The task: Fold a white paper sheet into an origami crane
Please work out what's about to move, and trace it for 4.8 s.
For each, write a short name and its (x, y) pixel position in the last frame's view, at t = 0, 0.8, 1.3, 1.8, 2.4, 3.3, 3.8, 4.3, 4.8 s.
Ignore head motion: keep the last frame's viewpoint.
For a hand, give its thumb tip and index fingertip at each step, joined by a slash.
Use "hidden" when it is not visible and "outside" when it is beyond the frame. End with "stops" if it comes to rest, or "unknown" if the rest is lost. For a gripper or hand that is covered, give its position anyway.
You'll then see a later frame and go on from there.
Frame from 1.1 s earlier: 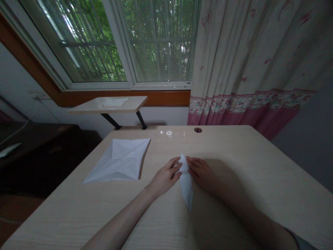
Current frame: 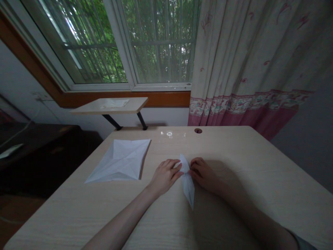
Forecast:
white origami paper crane: (187, 179) (190, 173) (189, 161) (183, 156) (184, 163) (188, 179) (188, 178) (185, 167) (186, 166)
left hand: (183, 173)/(185, 166) (178, 169)/(184, 163) (179, 171)/(187, 162) (177, 174)/(178, 164) (180, 168)/(184, 164) (179, 175)/(185, 171) (180, 181)/(185, 174) (181, 178)/(185, 176) (183, 174)/(183, 167)
right hand: (191, 170)/(190, 173) (193, 168)/(190, 168) (197, 171)/(189, 167) (199, 172)/(191, 166) (193, 176)/(186, 174) (196, 175)/(186, 171) (196, 176)/(190, 174) (197, 177)/(192, 176) (194, 174)/(188, 170)

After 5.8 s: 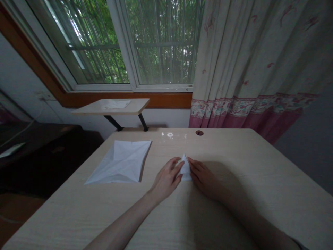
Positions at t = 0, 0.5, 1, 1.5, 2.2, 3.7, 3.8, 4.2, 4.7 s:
left hand: (181, 175)/(186, 163) (183, 176)/(185, 167) (182, 175)/(184, 165) (184, 180)/(185, 167) (184, 176)/(184, 168) (184, 176)/(182, 177) stops
right hand: (194, 174)/(186, 162) (194, 175)/(186, 162) (194, 175)/(186, 164) (193, 175)/(186, 164) (193, 171)/(191, 175) (192, 171)/(190, 167) unknown

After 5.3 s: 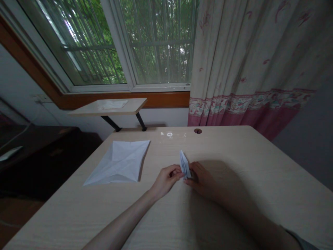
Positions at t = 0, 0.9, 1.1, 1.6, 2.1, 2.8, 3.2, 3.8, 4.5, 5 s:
white origami paper crane: (185, 166) (185, 163) (185, 163) (186, 166) (185, 168) (186, 171) (186, 172) stops
left hand: (185, 174)/(184, 176) (182, 170)/(180, 163) (182, 170)/(179, 161) (182, 170)/(181, 164) (179, 170)/(179, 169) (184, 175)/(185, 170) (180, 174)/(185, 170) (184, 171)/(184, 171) (180, 174)/(179, 175) (180, 167)/(176, 173)
right hand: (186, 180)/(189, 176) (191, 174)/(191, 175) (191, 173)/(192, 176) (191, 174)/(188, 169) (191, 176)/(188, 175) (190, 181)/(186, 173) (192, 176)/(186, 172) (189, 174)/(188, 176) stops

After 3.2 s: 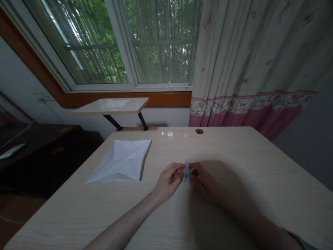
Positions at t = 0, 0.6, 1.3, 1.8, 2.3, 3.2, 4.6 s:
white origami paper crane: (187, 172) (187, 174) (186, 175) (186, 175) (186, 168) (186, 161) (187, 162)
left hand: (182, 174)/(186, 170) (185, 171)/(185, 171) (182, 174)/(180, 175) (181, 167)/(177, 172) (176, 162)/(177, 166) (170, 158)/(169, 163) (179, 169)/(183, 163)
right hand: (193, 176)/(188, 172) (191, 174)/(189, 176) (193, 175)/(193, 176) (193, 173)/(193, 178) (195, 165)/(195, 168) (203, 158)/(204, 164) (202, 160)/(200, 163)

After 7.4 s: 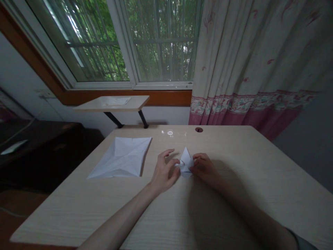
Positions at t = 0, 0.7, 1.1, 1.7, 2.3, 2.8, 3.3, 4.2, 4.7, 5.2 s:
white origami paper crane: (186, 163) (186, 163) (186, 165) (188, 166) (207, 152) (226, 148) (232, 143) (234, 145) (233, 144) (237, 146)
left hand: (177, 168)/(180, 164) (182, 167)/(183, 165) (181, 166)/(181, 167) (184, 167)/(185, 165) (203, 161)/(204, 162) (213, 151)/(216, 149) (223, 152)/(224, 141) (223, 152)/(221, 137) (215, 147)/(216, 135) (189, 147)/(191, 138)
right hand: (192, 166)/(194, 168) (192, 168)/(192, 167) (192, 169)/(191, 167) (194, 169)/(192, 167) (212, 154)/(212, 156) (229, 149)/(229, 150) (236, 147)/(237, 149) (237, 146)/(240, 145) (233, 148)/(236, 143) (213, 158)/(211, 154)

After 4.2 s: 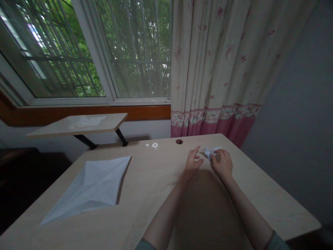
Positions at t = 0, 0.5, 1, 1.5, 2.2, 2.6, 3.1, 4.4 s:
creased white square paper sheet: (95, 186) (95, 186) (95, 186) (95, 186) (95, 186) (97, 187) (99, 185) (111, 175)
left hand: (202, 161)/(199, 147) (194, 158)/(194, 146) (170, 161)/(171, 153) (121, 166)/(126, 160) (106, 176)/(95, 172) (106, 176)/(100, 171) (99, 176)/(98, 175) (98, 172)/(101, 163)
right hand: (212, 154)/(215, 152) (209, 156)/(211, 151) (193, 168)/(191, 165) (158, 171)/(154, 169) (135, 180)/(130, 180) (128, 188)/(120, 182) (126, 192)/(120, 185) (142, 172)/(138, 169)

